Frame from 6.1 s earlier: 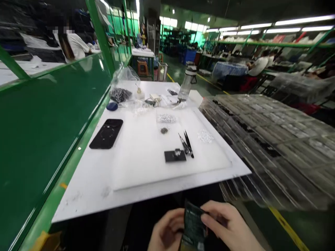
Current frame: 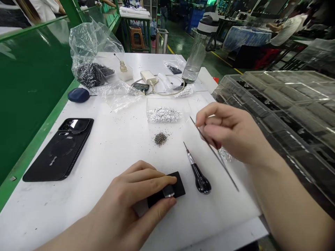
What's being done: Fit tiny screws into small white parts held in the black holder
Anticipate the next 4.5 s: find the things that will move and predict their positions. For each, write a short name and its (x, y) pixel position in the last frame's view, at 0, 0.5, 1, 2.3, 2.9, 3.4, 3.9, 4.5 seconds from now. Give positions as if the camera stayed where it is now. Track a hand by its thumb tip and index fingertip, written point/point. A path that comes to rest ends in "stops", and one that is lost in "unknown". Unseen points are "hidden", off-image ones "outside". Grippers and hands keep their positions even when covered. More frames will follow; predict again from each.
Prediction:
black holder: (167, 190) (167, 191) (167, 194) (164, 187) (163, 182) stops
black tweezers: (215, 153) (219, 100) (195, 131) (193, 133) (205, 127) (201, 149) (201, 152) (198, 150)
left hand: (174, 197)/(192, 180) (173, 199)/(194, 183) (168, 198)/(189, 182) (165, 190)/(184, 174) (161, 188)/(177, 175) (164, 186)/(173, 189) (166, 186)/(170, 194) (165, 189)/(169, 196)
right hand: (199, 133)/(196, 127) (189, 109)/(180, 118) (170, 137)/(165, 136) (171, 140)/(167, 140) (178, 144)/(177, 142) (177, 178)/(171, 178) (176, 180)/(171, 181) (175, 175)/(172, 178)

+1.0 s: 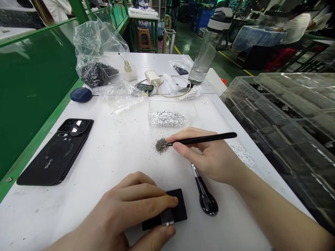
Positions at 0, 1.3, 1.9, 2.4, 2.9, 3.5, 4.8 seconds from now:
black holder: (166, 211) (164, 203) (163, 196) stops
black tweezers: (202, 139) (199, 141) (216, 139) (209, 165) (209, 168) (206, 165) (208, 169)
left hand: (167, 218)/(193, 204) (164, 208)/(188, 193) (160, 205)/(179, 192) (164, 204)/(174, 209) (166, 204)/(170, 215) (164, 208)/(169, 217) (165, 207)/(180, 206)
right hand: (173, 145)/(168, 143) (174, 148)/(169, 148) (182, 156)/(181, 155) (179, 198)/(172, 200) (178, 201)/(171, 204) (176, 194)/(173, 200) (181, 199)/(177, 201)

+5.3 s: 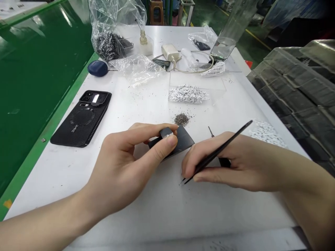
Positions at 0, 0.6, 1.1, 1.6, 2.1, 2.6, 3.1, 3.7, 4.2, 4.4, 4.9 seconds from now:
black holder: (172, 141) (172, 143) (178, 154) (178, 158) stops
black tweezers: (217, 151) (217, 155) (262, 110) (251, 122) (249, 127) (249, 127) (240, 125) (249, 125) (249, 125) (249, 124) (246, 123)
left hand: (178, 137)/(178, 134) (180, 138)/(176, 134) (180, 159)/(203, 154) (181, 164)/(199, 163) (181, 164)/(202, 163) (180, 164)/(197, 163) (181, 163)/(200, 162) (182, 165)/(203, 162) (180, 164)/(201, 164) (182, 165)/(200, 166) (181, 163)/(192, 168)
right hand: (191, 181)/(184, 184) (192, 182)/(184, 187) (222, 141)/(221, 139) (204, 155)/(200, 153) (204, 159)/(197, 155) (206, 162)/(198, 152) (207, 151)/(203, 150) (205, 156)/(201, 157) (205, 155)/(199, 155) (204, 155)/(201, 155) (203, 153)/(199, 153)

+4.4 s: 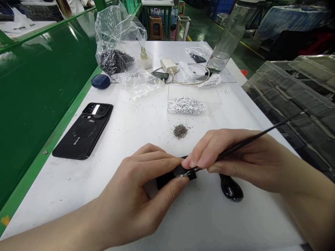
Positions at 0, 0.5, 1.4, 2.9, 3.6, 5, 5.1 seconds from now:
black tweezers: (243, 143) (241, 142) (237, 143) (224, 119) (226, 122) (245, 146) (244, 145)
left hand: (182, 179)/(201, 180) (182, 177)/(193, 183) (181, 179)/(198, 181) (178, 177)/(196, 164) (180, 176)/(199, 167) (182, 177)/(193, 183) (183, 178)/(195, 182)
right hand: (203, 171)/(200, 172) (202, 169)/(198, 170) (203, 172)/(199, 171) (195, 131)/(191, 132) (196, 133)/(190, 135) (201, 174)/(195, 173) (201, 173)/(196, 174)

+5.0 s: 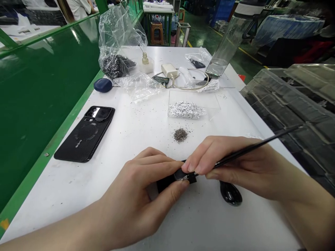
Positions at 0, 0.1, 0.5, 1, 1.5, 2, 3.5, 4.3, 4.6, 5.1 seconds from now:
black tweezers: (242, 151) (242, 150) (236, 148) (236, 148) (236, 149) (236, 148) (236, 149) (241, 150) (250, 154) (231, 122)
left hand: (183, 180)/(193, 186) (183, 181)/(195, 185) (184, 181)/(197, 183) (182, 180)/(198, 181) (181, 181)/(198, 181) (183, 180)/(198, 183) (184, 179)/(191, 188) (183, 180)/(189, 190) (183, 181)/(194, 185) (181, 179)/(200, 174)
right hand: (201, 177)/(195, 177) (201, 176)/(196, 178) (201, 170)/(198, 174) (202, 173)/(199, 175) (201, 174)/(197, 176) (201, 175)/(197, 177) (204, 175)/(198, 175) (202, 176)/(196, 178) (203, 182)/(197, 184) (201, 135)/(199, 138)

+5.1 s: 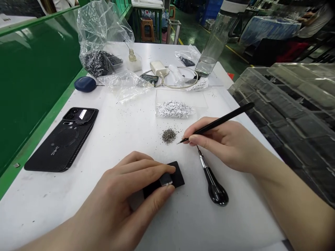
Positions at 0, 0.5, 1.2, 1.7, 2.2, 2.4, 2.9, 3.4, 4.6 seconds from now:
black holder: (165, 180) (167, 178) (165, 181) (163, 182) (163, 182) (164, 182) (164, 183) (163, 183) (172, 195)
black tweezers: (217, 123) (214, 125) (227, 149) (233, 158) (232, 159) (230, 153) (230, 154) (229, 156) (225, 165)
left hand: (168, 184)/(187, 178) (167, 185)/(187, 173) (167, 188)/(189, 180) (169, 186)/(189, 183) (170, 187)/(190, 186) (170, 186)/(190, 185) (170, 186)/(190, 185) (169, 186)/(189, 185) (177, 200)/(195, 192)
right hand: (188, 138)/(186, 140) (187, 138)/(183, 140) (194, 184)/(187, 182) (190, 187)/(184, 191) (190, 187)/(182, 189) (192, 182)/(184, 185) (187, 184)/(178, 187) (189, 185)/(182, 189) (233, 154)/(216, 157)

